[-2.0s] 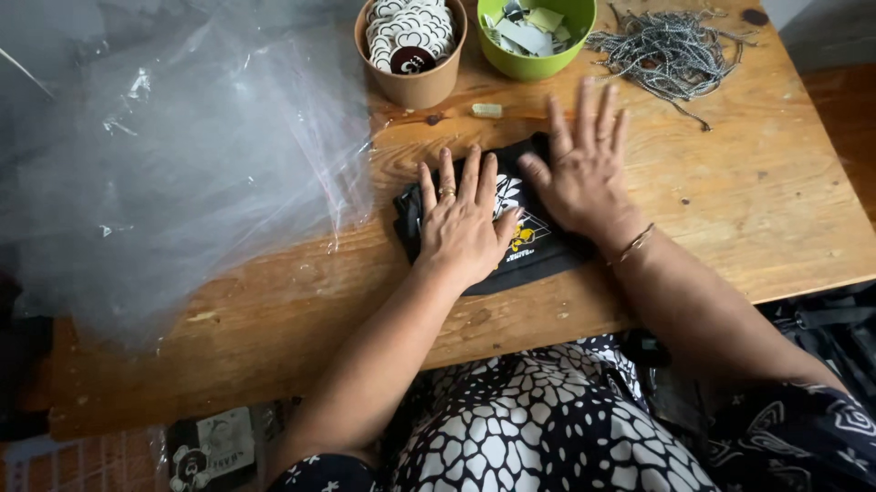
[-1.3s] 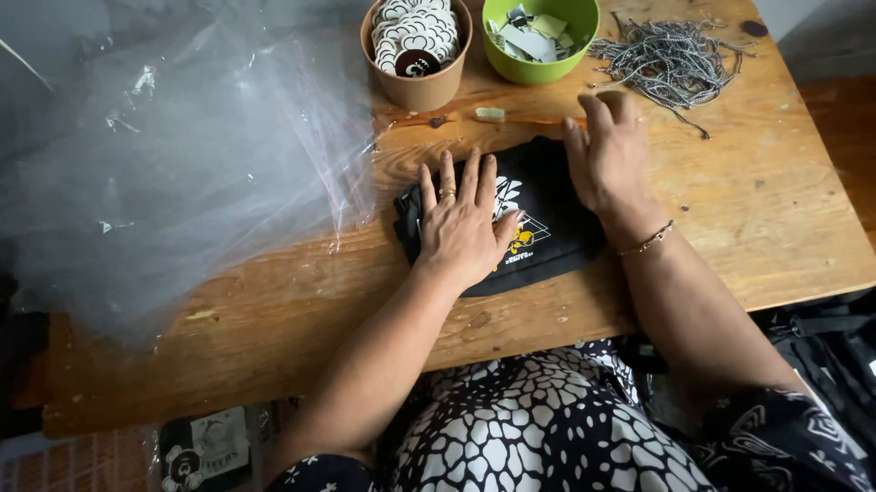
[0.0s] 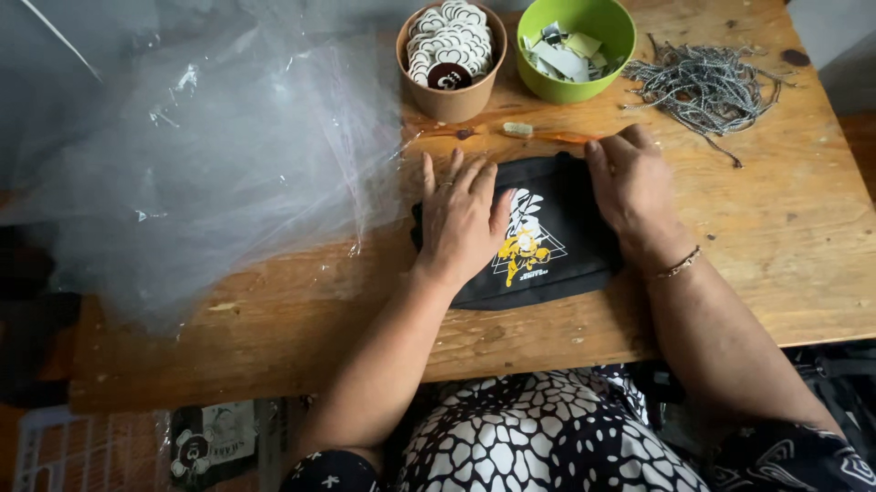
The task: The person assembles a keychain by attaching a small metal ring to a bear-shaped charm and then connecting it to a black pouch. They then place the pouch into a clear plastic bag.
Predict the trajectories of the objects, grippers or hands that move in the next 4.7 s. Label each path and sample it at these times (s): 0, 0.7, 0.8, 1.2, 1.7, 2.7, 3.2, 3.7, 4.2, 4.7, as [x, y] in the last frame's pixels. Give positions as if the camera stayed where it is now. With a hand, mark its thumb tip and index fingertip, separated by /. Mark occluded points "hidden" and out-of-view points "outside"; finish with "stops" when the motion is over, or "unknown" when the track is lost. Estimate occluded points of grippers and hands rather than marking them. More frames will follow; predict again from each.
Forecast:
bear-shaped charm: [449, 75] [449, 75] [449, 75] [451, 75] [446, 59] [506, 116] [541, 177] [532, 201] stops
left hand: [515, 194]/[495, 165] [458, 124]/[452, 123] [449, 96]/[445, 90] [457, 82]/[434, 40] [429, 72]/[434, 57] [494, 94]/[497, 95] [527, 152]/[523, 147] [531, 179]/[531, 167] [533, 172]/[531, 168] [529, 179]/[531, 176]
right hand: [588, 146]/[593, 154] [562, 158]/[571, 149] [556, 159]/[565, 153] [518, 129]/[524, 115] [458, 59]/[470, 51] [533, 81]/[541, 85] [569, 185]/[574, 172] [548, 195]/[552, 190] [644, 106]/[642, 95] [682, 65]/[686, 71]

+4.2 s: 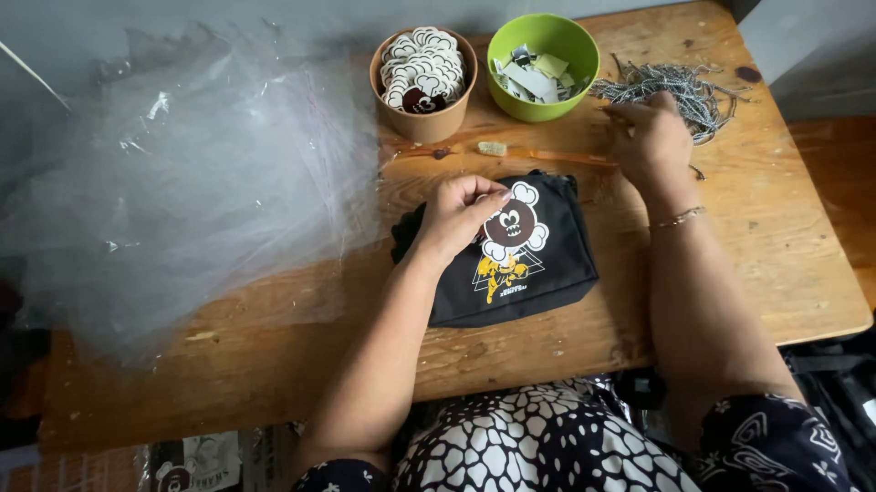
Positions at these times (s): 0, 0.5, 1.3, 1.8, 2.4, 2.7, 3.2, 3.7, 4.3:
left hand: [507, 191]/[505, 187] [504, 198]/[505, 196] [509, 205]/[508, 193] [506, 205]/[511, 190] [507, 203]/[510, 177] [507, 204]/[507, 177] [509, 201]/[512, 177] [514, 204]/[515, 176] [520, 205]/[522, 203]
right hand: [612, 123]/[609, 113] [644, 86]/[647, 91] [528, 201]/[520, 195] [515, 210]/[517, 201] [530, 201]/[526, 187] [530, 195]/[527, 182] [526, 197]/[531, 189] [528, 194]/[526, 180] [528, 200]/[527, 188]

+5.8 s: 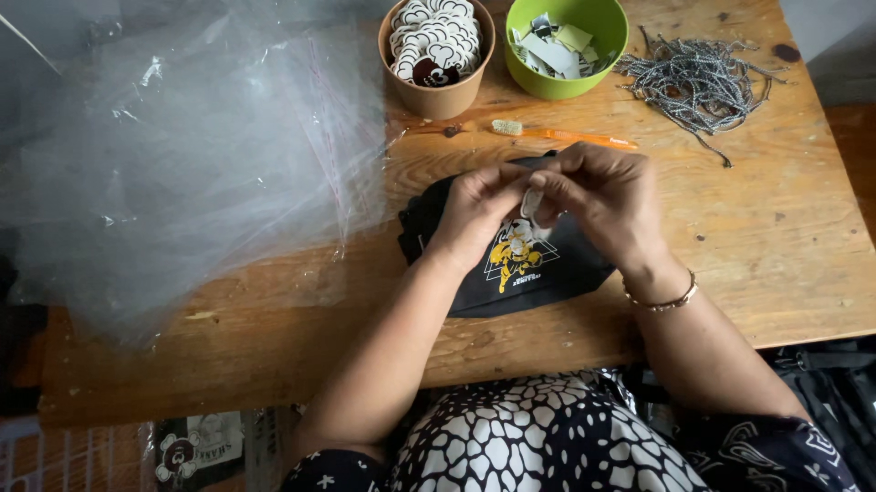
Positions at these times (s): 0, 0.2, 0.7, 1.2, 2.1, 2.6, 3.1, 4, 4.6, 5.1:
bear-shaped charm: [538, 209] [544, 211] [534, 199] [533, 202] [525, 180] [521, 176] [522, 175] [519, 182] [526, 207] [527, 207]
left hand: [543, 181]/[546, 179] [543, 177]/[551, 181] [510, 182]/[523, 175] [520, 174]/[518, 182] [513, 176]/[510, 148] [518, 173]/[524, 154] [515, 171]/[520, 155] [523, 179]/[524, 141] [516, 167]/[525, 170] [528, 176]/[526, 184]
right hand: [531, 179]/[539, 181] [533, 179]/[537, 175] [541, 178]/[542, 158] [535, 187]/[536, 164] [543, 169]/[546, 166] [535, 171]/[540, 171] [535, 172]/[542, 172] [532, 168]/[538, 161] [526, 179]/[531, 173] [529, 186]/[536, 176]

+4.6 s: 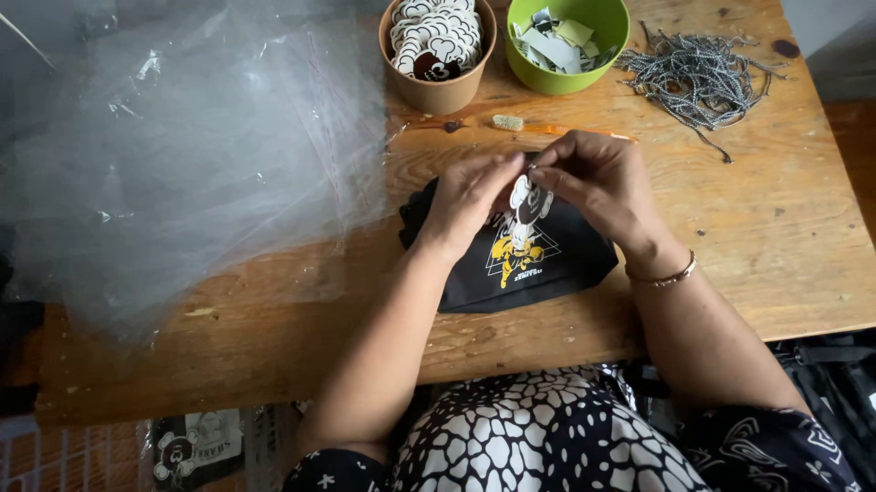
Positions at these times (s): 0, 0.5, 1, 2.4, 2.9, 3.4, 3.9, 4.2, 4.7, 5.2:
bear-shaped charm: [528, 202] [529, 203] [529, 202] [527, 194] [522, 186] [523, 176] [528, 172] [529, 171] [528, 180] [527, 177]
left hand: [518, 162]/[527, 165] [531, 172]/[529, 179] [522, 173]/[524, 176] [525, 180]/[528, 165] [510, 170]/[514, 157] [509, 166]/[514, 151] [522, 173]/[526, 160] [520, 172]/[529, 159] [527, 177]/[537, 162] [525, 172]/[532, 157]

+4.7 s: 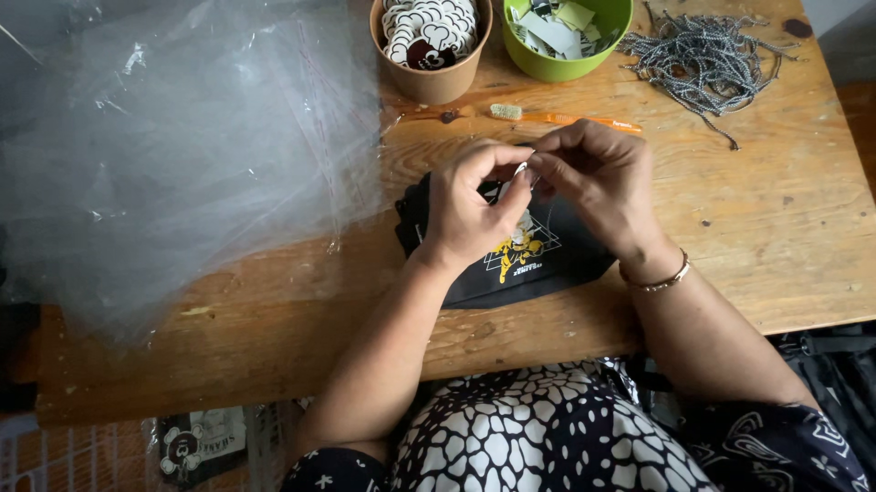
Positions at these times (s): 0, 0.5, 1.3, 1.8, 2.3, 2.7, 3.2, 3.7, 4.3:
bear-shaped charm: [524, 172] [523, 169] [528, 170] [531, 168] [528, 180] [526, 187] [520, 183] [516, 180] [515, 187]
left hand: [523, 169]/[533, 154] [521, 164]/[528, 148] [529, 171]/[533, 157] [520, 166]/[524, 153] [521, 170]/[519, 151] [525, 155]/[524, 141] [536, 152]/[535, 149] [520, 154]/[518, 153] [533, 144]/[541, 154]
right hand: [530, 159]/[538, 153] [531, 155]/[542, 150] [531, 164]/[540, 154] [522, 172]/[531, 162] [519, 177]/[531, 172] [527, 161]/[536, 160] [525, 149]/[531, 151] [523, 149]/[519, 157] [520, 155]/[517, 153]

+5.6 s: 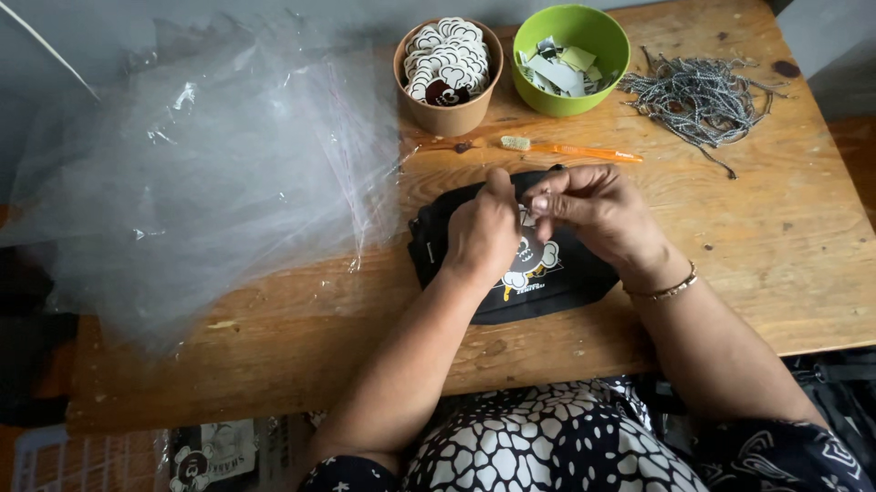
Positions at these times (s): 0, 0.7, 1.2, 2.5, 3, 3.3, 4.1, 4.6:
black printed pouch: [516, 250] [516, 250] [516, 250] [507, 274] [511, 273] [509, 267] stops
bear-shaped charm: [526, 251] [541, 248] [539, 247] [545, 277] [545, 277] [544, 271] stops
small metal ring: [524, 206] [527, 186] [522, 182] hidden hidden hidden hidden hidden
left hand: [513, 204]/[509, 196] [514, 185]/[517, 193] [515, 180]/[511, 181] [556, 181]/[559, 177] [558, 174]/[543, 179] [556, 173]/[543, 172] [554, 174]/[537, 162] [549, 172]/[534, 151]
right hand: [538, 205]/[535, 201] [523, 184]/[513, 184] [517, 185]/[508, 189] [537, 231]/[530, 230] stops

